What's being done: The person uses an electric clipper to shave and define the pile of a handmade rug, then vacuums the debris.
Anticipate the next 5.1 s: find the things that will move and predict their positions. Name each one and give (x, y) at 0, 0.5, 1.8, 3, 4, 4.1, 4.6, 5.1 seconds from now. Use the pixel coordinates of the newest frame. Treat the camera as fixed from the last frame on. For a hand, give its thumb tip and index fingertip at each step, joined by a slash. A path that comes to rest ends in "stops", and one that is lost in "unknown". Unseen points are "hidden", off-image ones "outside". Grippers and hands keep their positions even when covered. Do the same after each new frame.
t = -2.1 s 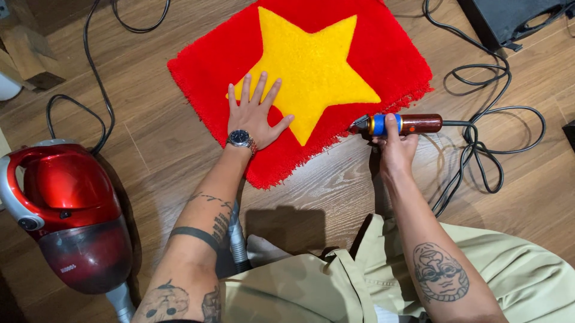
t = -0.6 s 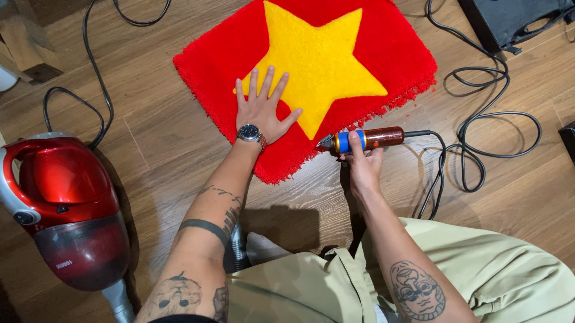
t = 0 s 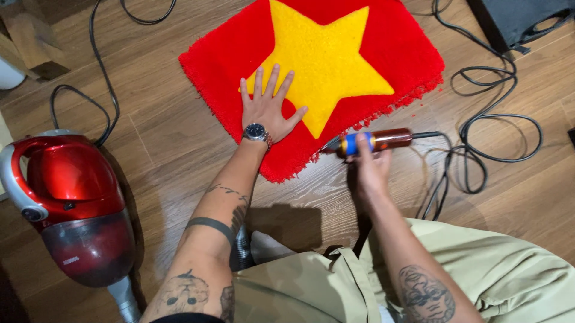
red and blue corded electric clipper: (368, 142) (390, 127) (360, 144) (335, 166) (334, 168) (330, 171) (371, 144) (365, 145)
right hand: (360, 136)/(368, 136) (384, 119)/(389, 123) (353, 138)/(360, 138) (326, 162)/(335, 161) (326, 164)/(334, 163) (323, 166)/(332, 166) (366, 135)/(370, 140) (360, 136)/(366, 141)

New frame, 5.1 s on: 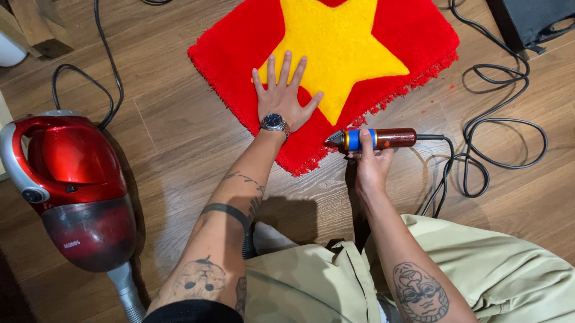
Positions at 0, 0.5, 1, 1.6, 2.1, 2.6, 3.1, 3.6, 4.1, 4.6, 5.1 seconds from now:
red and blue corded electric clipper: (372, 139) (359, 146) (342, 158) (387, 133) (417, 112) (422, 100) (418, 103) (415, 103) (415, 101) (412, 99) (404, 100)
left hand: (320, 94)/(301, 57) (320, 94)/(302, 57) (320, 95)/(301, 57) (320, 93)/(302, 56) (325, 100)/(315, 60) (333, 125)/(322, 68) (339, 135)/(334, 83) (315, 106)/(301, 65) (335, 121)/(323, 77) (323, 108)/(322, 77) (323, 107)/(321, 77)
right hand: (367, 130)/(373, 135) (353, 139)/(360, 140) (335, 152)/(342, 154) (381, 122)/(382, 128) (417, 98)/(419, 106) (418, 88)/(421, 94) (412, 93)/(416, 99) (408, 96)/(409, 100) (404, 95)/(407, 97) (402, 94)/(402, 96) (394, 96)/(394, 98)

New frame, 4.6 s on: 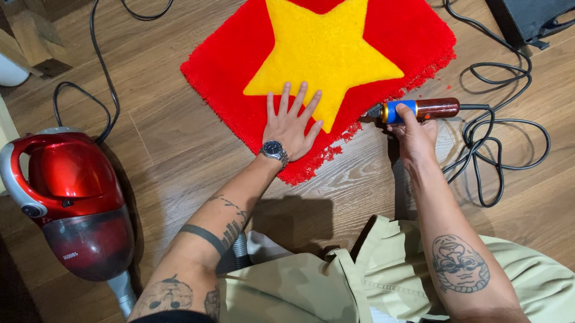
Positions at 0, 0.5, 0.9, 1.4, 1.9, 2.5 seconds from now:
red and blue corded electric clipper: (412, 110) (403, 111) (395, 117) (392, 120) (389, 124) (384, 128)
right hand: (401, 105)/(402, 107) (392, 108)/(394, 109) (382, 114)/(387, 114) (379, 118)/(384, 120) (377, 120)/(379, 123) (372, 125)/(374, 127)

